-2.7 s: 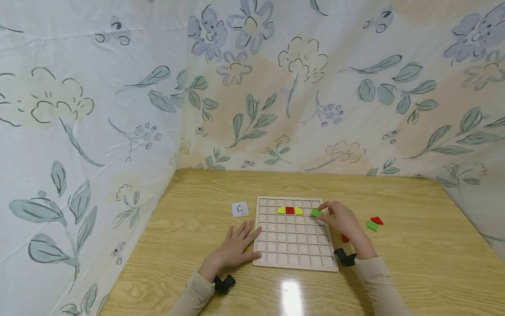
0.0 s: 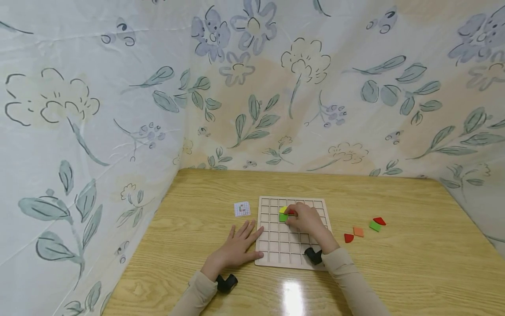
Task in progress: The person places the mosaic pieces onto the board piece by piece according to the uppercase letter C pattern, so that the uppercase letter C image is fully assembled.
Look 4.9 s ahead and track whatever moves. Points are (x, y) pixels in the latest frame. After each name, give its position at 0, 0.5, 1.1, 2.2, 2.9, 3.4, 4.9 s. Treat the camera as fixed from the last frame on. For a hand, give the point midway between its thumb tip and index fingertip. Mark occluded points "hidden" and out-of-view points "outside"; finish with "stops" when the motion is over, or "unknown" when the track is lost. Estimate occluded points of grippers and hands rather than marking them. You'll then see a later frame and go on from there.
right hand: (286, 219) (286, 219) (290, 219) (316, 222) (336, 223) (350, 225) (375, 228)

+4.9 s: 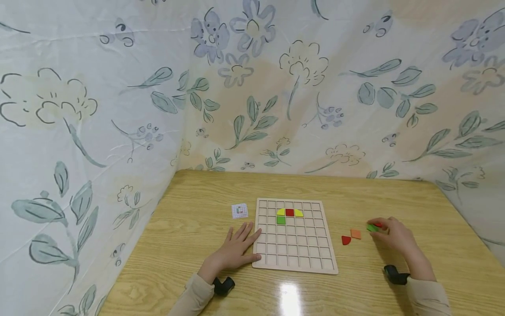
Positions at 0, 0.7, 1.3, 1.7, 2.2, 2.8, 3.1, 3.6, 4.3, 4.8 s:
green square tile: (372, 228) (371, 228) (369, 227) (361, 224) (349, 224) (334, 227) (330, 230) (318, 228) (301, 220) (290, 223)
right hand: (372, 229) (374, 230) (373, 229) (365, 226) (353, 227) (339, 230) (334, 231) (321, 228) (304, 223) (293, 226)

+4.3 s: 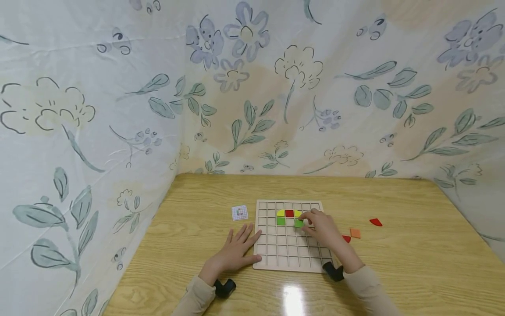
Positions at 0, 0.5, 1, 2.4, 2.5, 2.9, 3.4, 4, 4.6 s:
green square tile: (299, 224) (288, 226) (282, 229) stops
right hand: (302, 226) (290, 229) (284, 231) (290, 231) (292, 231) (299, 233) (312, 235) (336, 232) (358, 229)

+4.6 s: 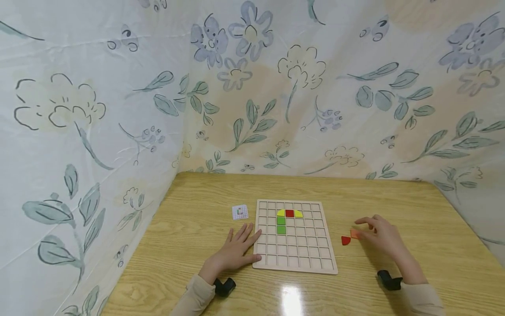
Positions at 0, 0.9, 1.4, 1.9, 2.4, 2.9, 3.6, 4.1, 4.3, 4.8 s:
red quarter-circle tile: (376, 223) (376, 223) (376, 224) (376, 225) (375, 224) (372, 224) (361, 221) (346, 223) (342, 224) (329, 227)
right hand: (358, 229) (378, 226) (381, 226) (383, 226) (382, 227) (379, 226) (367, 224) (353, 226) (348, 227) (334, 229)

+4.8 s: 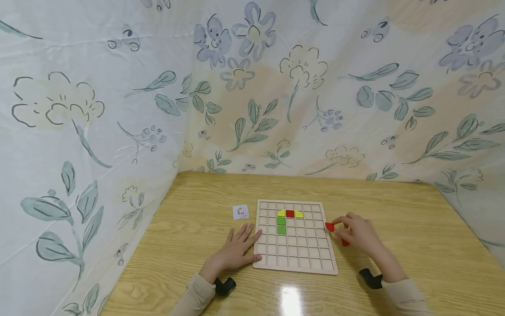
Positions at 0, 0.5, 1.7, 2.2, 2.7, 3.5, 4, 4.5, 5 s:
red quarter-circle tile: (330, 226) (318, 229) (290, 235) (285, 238) stops
right hand: (335, 229) (323, 231) (295, 239) (289, 241) (286, 243) (289, 241) (293, 242) (303, 242) (312, 239)

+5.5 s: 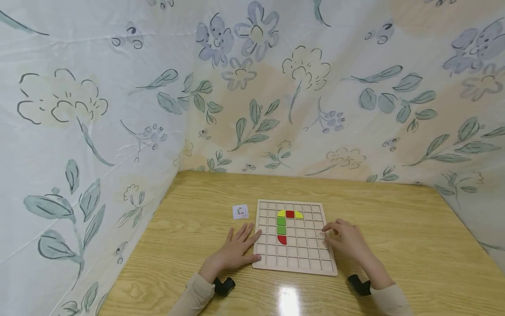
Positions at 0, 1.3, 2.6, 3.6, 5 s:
orange square tile: hidden (355, 236) (353, 233) (331, 235) (301, 240)
right hand: (326, 236) (357, 238) (358, 234) (336, 237) (304, 242)

